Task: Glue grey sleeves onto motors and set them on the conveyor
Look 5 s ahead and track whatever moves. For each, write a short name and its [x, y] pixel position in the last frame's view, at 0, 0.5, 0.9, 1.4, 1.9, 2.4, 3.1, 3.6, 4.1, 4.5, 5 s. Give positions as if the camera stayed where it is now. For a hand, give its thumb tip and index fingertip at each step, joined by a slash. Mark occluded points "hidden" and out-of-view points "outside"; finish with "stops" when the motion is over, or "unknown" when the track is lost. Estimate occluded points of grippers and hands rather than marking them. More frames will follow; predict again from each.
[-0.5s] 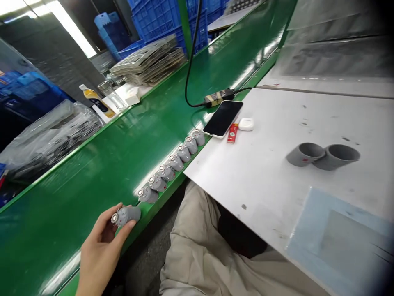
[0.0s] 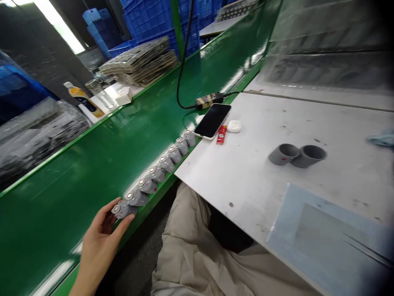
metal tweezers with yellow grip: hidden [320, 225] [392, 247] outside outside outside outside stops
grey sleeve with red mark: [283, 155] [283, 155] [283, 155] [271, 162] [330, 223] [302, 219] [319, 234] [304, 221] [307, 226] stops
left hand: [128, 212]/[118, 200] [209, 206]/[209, 202] [292, 167]/[295, 142] [281, 167]/[268, 138] [369, 245]/[315, 207] [323, 224]/[287, 196] [357, 255]/[321, 220] [323, 220]/[304, 204] [332, 228]/[308, 212] [328, 228]/[308, 212] [334, 236]/[307, 212]

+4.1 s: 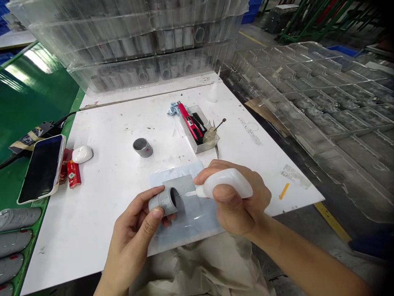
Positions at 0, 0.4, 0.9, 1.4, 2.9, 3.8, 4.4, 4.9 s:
white glue bottle with long nozzle: [225, 184] [225, 183] [226, 183] [225, 183] [221, 176] [228, 171] [222, 171] [218, 173]
left hand: [160, 202]/[162, 190] [160, 203]/[161, 189] [166, 205]/[161, 190] [166, 205]/[162, 191] [171, 209]/[163, 188] [168, 207]/[164, 199] stops
right hand: [214, 186]/[197, 191] [211, 185]/[198, 190] [214, 185]/[198, 187] [212, 183]/[199, 192] [214, 167]/[202, 188] [228, 161]/[203, 174] [215, 163]/[201, 179] [210, 164]/[198, 182]

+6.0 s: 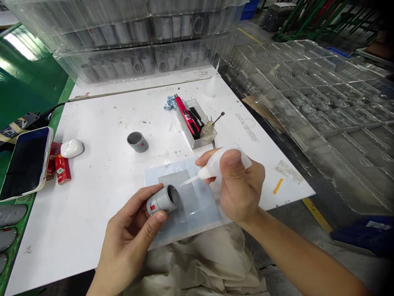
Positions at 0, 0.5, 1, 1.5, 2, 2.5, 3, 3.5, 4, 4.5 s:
white glue bottle with long nozzle: [224, 163] [221, 163] [218, 166] [228, 162] [212, 166] [211, 165] [212, 166] [212, 166] [214, 164] [216, 163]
left hand: [166, 204]/[161, 187] [167, 206]/[164, 189] [167, 205]/[163, 188] [168, 209]/[158, 210] [168, 210]/[157, 199] [168, 211]/[157, 199] [168, 209]/[156, 196] [168, 209]/[155, 192] [167, 206]/[158, 189] [168, 206]/[159, 192]
right hand: [228, 149]/[200, 167] [220, 147]/[199, 168] [214, 149]/[199, 174] [232, 142]/[206, 172] [204, 151]/[193, 175] [202, 149]/[193, 174] [201, 150]/[192, 176] [205, 150]/[194, 178] [208, 147]/[195, 174] [212, 145]/[197, 173]

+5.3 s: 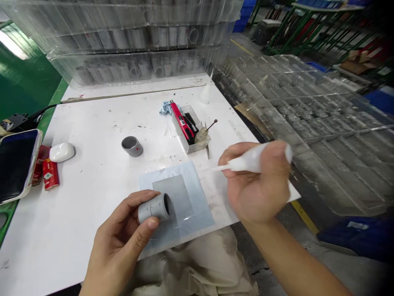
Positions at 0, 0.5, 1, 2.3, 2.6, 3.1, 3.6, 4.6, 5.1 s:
grey sleeve with red mark: [154, 209] [150, 205] [147, 201] [156, 208] stops
white glue bottle with long nozzle: [257, 159] [234, 131] [221, 131] stops
grey motor cap with metal tip: hidden hidden hidden [188, 196] [207, 188] [221, 181] [177, 205] stops
right hand: [272, 140]/[238, 157] [231, 129]/[230, 125] [283, 103]/[280, 102] [195, 199]/[193, 194] [217, 191]/[207, 185] [225, 181]/[219, 177] [186, 209]/[174, 199] [187, 206]/[175, 196] [185, 206]/[176, 197]

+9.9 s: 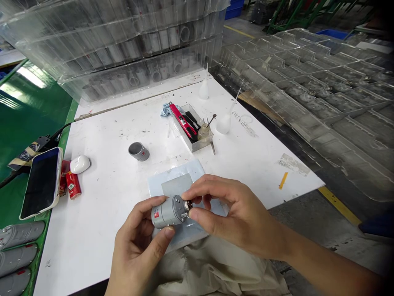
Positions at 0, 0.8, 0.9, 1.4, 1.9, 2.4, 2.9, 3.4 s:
grey sleeve with red mark: [164, 214] [169, 218] [168, 218] [169, 224] [167, 223] [160, 211] stops
grey motor cap with metal tip: [181, 208] [183, 210] [182, 208] [174, 204] [169, 202] [157, 196] [161, 196] [161, 196]
thin metal rod with dark tip: [211, 122] [211, 122] [211, 122] [211, 122] [211, 122] [219, 111] [179, 196] [174, 192]
left hand: [175, 218]/[164, 201] [177, 223]/[166, 206] [177, 224]/[163, 198] [191, 243]/[165, 190] [192, 236]/[164, 196] [177, 215]/[147, 193] [183, 217]/[152, 193] [181, 217]/[153, 192]
right hand: [190, 213]/[181, 204] [193, 211]/[189, 212] [196, 209]/[186, 210] [189, 229]/[176, 198] [198, 182]/[194, 169] [222, 102]/[222, 106] [189, 181]/[183, 188] [184, 183]/[175, 189]

